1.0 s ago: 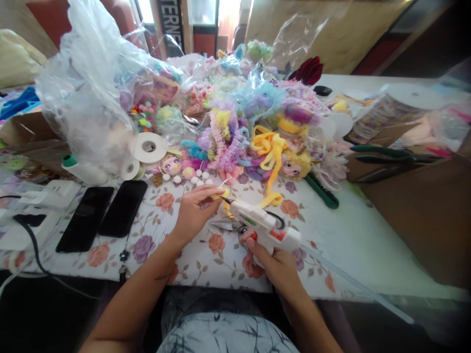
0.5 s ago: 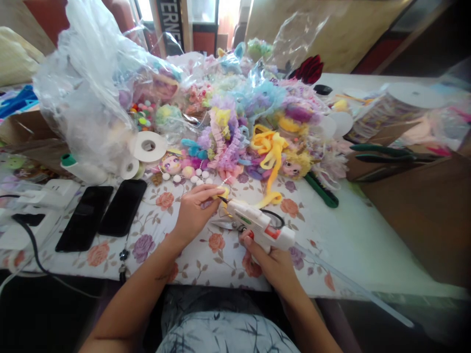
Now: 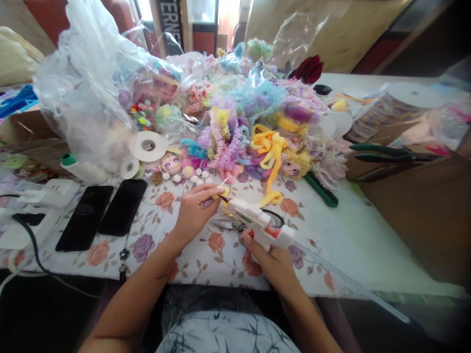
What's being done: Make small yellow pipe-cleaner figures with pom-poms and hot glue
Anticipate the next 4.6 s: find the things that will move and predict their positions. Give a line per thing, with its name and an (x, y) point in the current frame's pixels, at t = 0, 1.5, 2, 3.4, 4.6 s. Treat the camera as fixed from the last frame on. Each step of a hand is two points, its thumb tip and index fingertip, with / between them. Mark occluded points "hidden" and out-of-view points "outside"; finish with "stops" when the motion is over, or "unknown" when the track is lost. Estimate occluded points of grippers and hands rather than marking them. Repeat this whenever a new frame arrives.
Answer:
white hot glue gun: (261, 225) (263, 224) (266, 223) (385, 203) (387, 204)
right hand: (244, 233)/(245, 242) (246, 233)/(246, 242) (247, 232)/(245, 240) (363, 214)/(365, 219) (228, 200)/(228, 189)

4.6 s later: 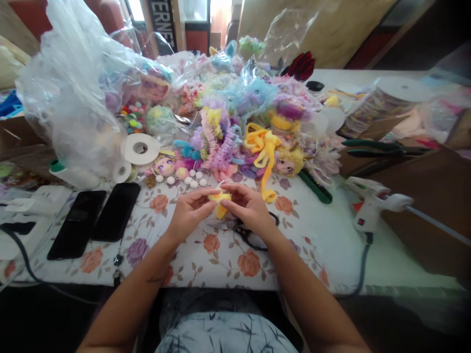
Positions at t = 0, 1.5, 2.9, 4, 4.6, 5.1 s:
left hand: (217, 201)/(220, 191) (216, 199)/(216, 198) (214, 200)/(218, 202) (210, 196)/(215, 196) (213, 201)/(219, 204) (221, 203)/(218, 193)
right hand: (220, 201)/(220, 190) (217, 204)/(219, 194) (216, 207)/(218, 200) (220, 203)/(222, 196) (218, 205)/(221, 200) (223, 203)/(223, 196)

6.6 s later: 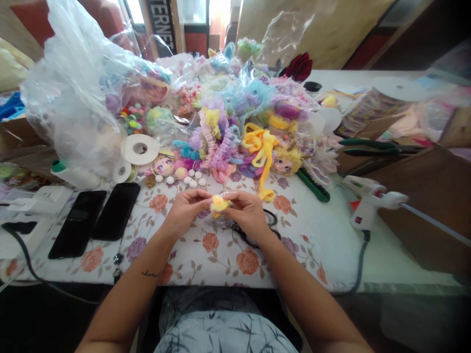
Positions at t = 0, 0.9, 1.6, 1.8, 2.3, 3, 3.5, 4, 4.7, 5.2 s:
left hand: (215, 201)/(212, 198) (205, 188)/(210, 182) (214, 201)/(213, 198) (215, 201)/(212, 198) (216, 202)/(212, 198) (215, 203)/(211, 198) (216, 203)/(212, 195) (207, 188)/(208, 187) (217, 199)/(220, 197) (214, 198)/(215, 194)
right hand: (216, 209)/(220, 201) (217, 206)/(219, 197) (217, 205)/(220, 197) (216, 207)/(219, 199) (217, 206)/(218, 200) (216, 210)/(220, 204) (217, 206)/(216, 200) (217, 202)/(219, 194) (217, 207)/(221, 200) (222, 201)/(222, 196)

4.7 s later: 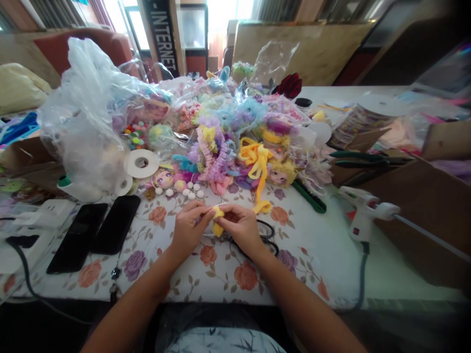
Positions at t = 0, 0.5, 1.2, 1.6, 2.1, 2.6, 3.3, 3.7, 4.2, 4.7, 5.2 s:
yellow pipe cleaner with white pom-pom: (218, 216) (219, 213) (217, 212) (218, 206) (196, 206) (210, 213) (211, 217) (214, 217) (215, 219) (216, 222) (210, 219)
left hand: (213, 211)/(217, 210) (211, 211)/(211, 207) (213, 211)/(214, 197) (211, 212)/(212, 204) (182, 191)/(186, 193) (211, 212)/(212, 204) (212, 212)/(211, 195) (211, 208)/(215, 205) (215, 214)/(218, 207) (218, 219)/(222, 211) (206, 205)/(211, 197)
right hand: (213, 220)/(217, 212) (219, 213)/(218, 208) (218, 215)/(213, 208) (234, 205)/(225, 197) (208, 228)/(211, 230) (209, 217)/(212, 214) (216, 217)/(218, 215) stops

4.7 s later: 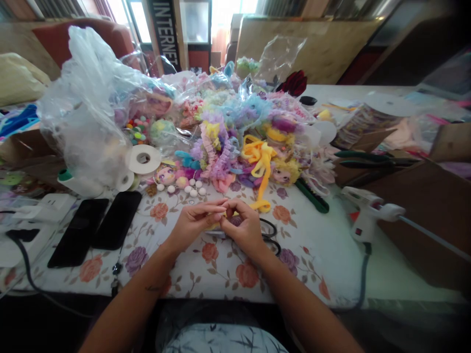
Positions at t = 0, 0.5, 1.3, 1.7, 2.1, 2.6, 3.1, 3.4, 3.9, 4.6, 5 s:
white hot glue gun: (369, 209) (369, 209) (369, 209) (369, 209) (369, 209) (369, 209) (377, 210) (296, 220) (240, 225) stops
yellow pipe cleaner with white pom-pom: (219, 220) (213, 217) (219, 216) (212, 210) (195, 191) (206, 203) (209, 207) (209, 209) (207, 205) stops
left hand: (221, 216)/(226, 209) (209, 202)/(214, 195) (217, 211)/(217, 202) (208, 203)/(206, 193) (178, 187)/(173, 182) (196, 194)/(193, 189) (202, 196)/(200, 189) stops
right hand: (221, 215)/(223, 214) (221, 214)/(221, 212) (223, 211)/(224, 209) (211, 215)/(207, 202) (236, 205)/(230, 202) (381, 237)/(378, 236) (349, 212)/(355, 222) (273, 230)/(270, 224) (228, 232)/(227, 240) (226, 231)/(227, 240) (225, 232)/(229, 248)

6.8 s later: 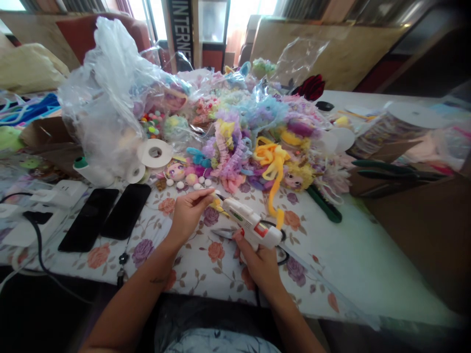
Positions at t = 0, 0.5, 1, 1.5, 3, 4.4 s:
right hand: (237, 232)/(235, 243) (235, 233)/(237, 253) (235, 233)/(233, 241) stops

